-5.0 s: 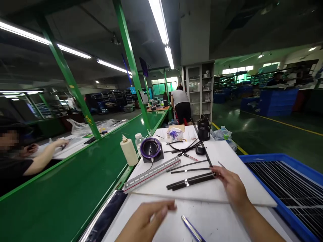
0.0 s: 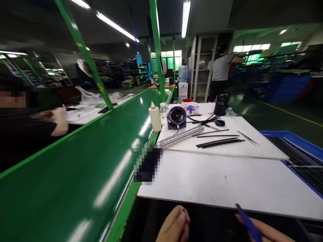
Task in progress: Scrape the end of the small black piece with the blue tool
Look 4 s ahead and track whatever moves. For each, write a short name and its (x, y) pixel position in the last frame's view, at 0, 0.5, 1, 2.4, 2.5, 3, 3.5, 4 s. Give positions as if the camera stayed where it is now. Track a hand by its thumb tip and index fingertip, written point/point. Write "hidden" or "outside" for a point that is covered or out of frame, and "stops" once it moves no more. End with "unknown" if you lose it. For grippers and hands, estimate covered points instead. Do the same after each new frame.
blue utility knife: hidden hidden hidden (210, 203) (210, 202) (211, 202) (211, 203) (216, 207)

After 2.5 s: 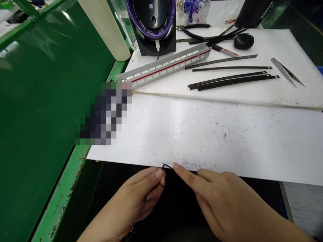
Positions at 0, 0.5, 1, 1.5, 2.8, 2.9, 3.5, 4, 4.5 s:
blue utility knife: (186, 174) (188, 174) (188, 175) (193, 179) stops
left hand: (165, 169)/(164, 185) (166, 172)/(163, 187) (168, 171)/(165, 185) (167, 171)/(163, 189) (168, 171)/(161, 190) (168, 171)/(160, 190) (169, 171)/(159, 191) stops
right hand: (202, 192)/(174, 166) (203, 190)/(175, 165) (203, 190)/(175, 165) (204, 195)/(176, 167) (206, 198)/(175, 167) (205, 197)/(175, 167) (202, 195)/(176, 166) (207, 196)/(176, 166) (203, 196)/(175, 167)

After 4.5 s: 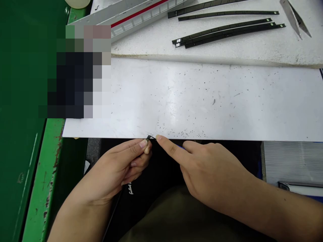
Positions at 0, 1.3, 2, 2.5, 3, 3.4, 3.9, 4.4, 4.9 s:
thin black strip: (148, 138) (143, 161) (152, 140) (152, 139) (153, 139) (153, 139) (136, 176) (129, 172) (146, 144)
blue utility knife: (178, 147) (183, 147) (182, 148) (183, 149) (182, 149) (182, 149) (185, 149) (250, 92) (192, 151)
left hand: (151, 142)/(142, 160) (152, 141)/(150, 158) (155, 141)/(149, 159) (154, 141)/(149, 159) (154, 140)/(149, 159) (154, 140)/(150, 159) (153, 145)/(148, 164) (130, 144)/(151, 160) (152, 144)/(155, 156)
right hand: (187, 160)/(159, 137) (191, 159)/(163, 136) (194, 161)/(163, 138) (192, 162)/(164, 137) (193, 164)/(163, 139) (193, 165)/(163, 139) (196, 163)/(169, 137) (248, 104)/(255, 67) (210, 165)/(184, 133)

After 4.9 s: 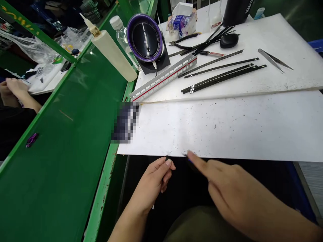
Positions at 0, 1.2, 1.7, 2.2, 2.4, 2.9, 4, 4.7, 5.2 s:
thin black strip: (167, 159) (169, 156) (169, 156) (170, 157) (170, 156) (169, 156) (157, 177) (155, 178) (158, 176)
blue utility knife: (198, 165) (190, 163) (191, 161) (189, 162) (189, 162) (188, 164) (238, 121) (191, 166) (184, 160)
left hand: (170, 159)/(173, 170) (170, 157)/(167, 171) (170, 157)/(167, 172) (170, 157)/(166, 172) (170, 156)/(166, 171) (170, 156)/(166, 171) (165, 158)/(160, 179) (162, 156)/(160, 173) (166, 155)/(165, 171)
right hand: (215, 179)/(191, 151) (201, 180)/(175, 156) (202, 178)/(176, 154) (201, 177)/(176, 155) (200, 177)/(176, 156) (199, 180)/(176, 156) (247, 131)/(235, 109) (216, 183)/(186, 155) (195, 176)/(171, 153)

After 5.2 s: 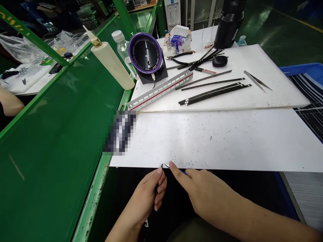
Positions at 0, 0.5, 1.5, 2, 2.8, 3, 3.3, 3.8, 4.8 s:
thin black strip: (155, 191) (155, 191) (155, 189) (156, 190) (157, 189) (151, 191) (159, 190) (159, 191) (161, 195)
blue utility knife: (182, 172) (180, 172) (181, 170) (181, 173) (179, 175) (182, 175) (181, 175) (180, 177) (181, 179)
left hand: (164, 167)/(162, 184) (164, 167)/(161, 185) (165, 167)/(161, 183) (165, 167)/(161, 185) (164, 167)/(160, 187) (162, 167)/(157, 186) (166, 168)/(168, 181) (165, 169)/(167, 183) (165, 168)/(168, 184)
right hand: (193, 189)/(169, 164) (190, 186)/(167, 164) (191, 183)/(169, 162) (189, 192)/(168, 164) (187, 200)/(168, 166) (188, 195)/(169, 165) (190, 193)/(171, 165) (191, 198)/(169, 166) (191, 202)/(169, 167)

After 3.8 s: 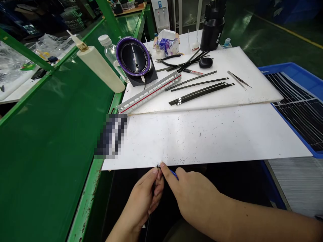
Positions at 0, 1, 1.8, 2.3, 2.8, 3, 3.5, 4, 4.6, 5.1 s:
thin black strip: (153, 190) (155, 193) (155, 190) (155, 189) (152, 193) (153, 195) (155, 192) (151, 193) (149, 196) (152, 194)
blue utility knife: (173, 174) (174, 177) (174, 176) (174, 176) (173, 175) (174, 175) (175, 175) (176, 174) (232, 125) (228, 121)
left hand: (158, 168)/(161, 182) (158, 167)/(162, 182) (158, 166)/(161, 183) (158, 166)/(161, 183) (157, 168)/(160, 182) (158, 170)/(161, 182) (160, 167)/(164, 181) (158, 168)/(159, 183) (152, 172)/(155, 190) (157, 169)/(160, 189)
right hand: (184, 193)/(161, 165) (184, 197)/(162, 166) (181, 196)/(162, 165) (181, 197)/(162, 165) (180, 196)/(162, 166) (181, 195)/(162, 165) (184, 191)/(163, 165) (185, 190)/(164, 165) (232, 132)/(229, 109) (231, 133)/(229, 112)

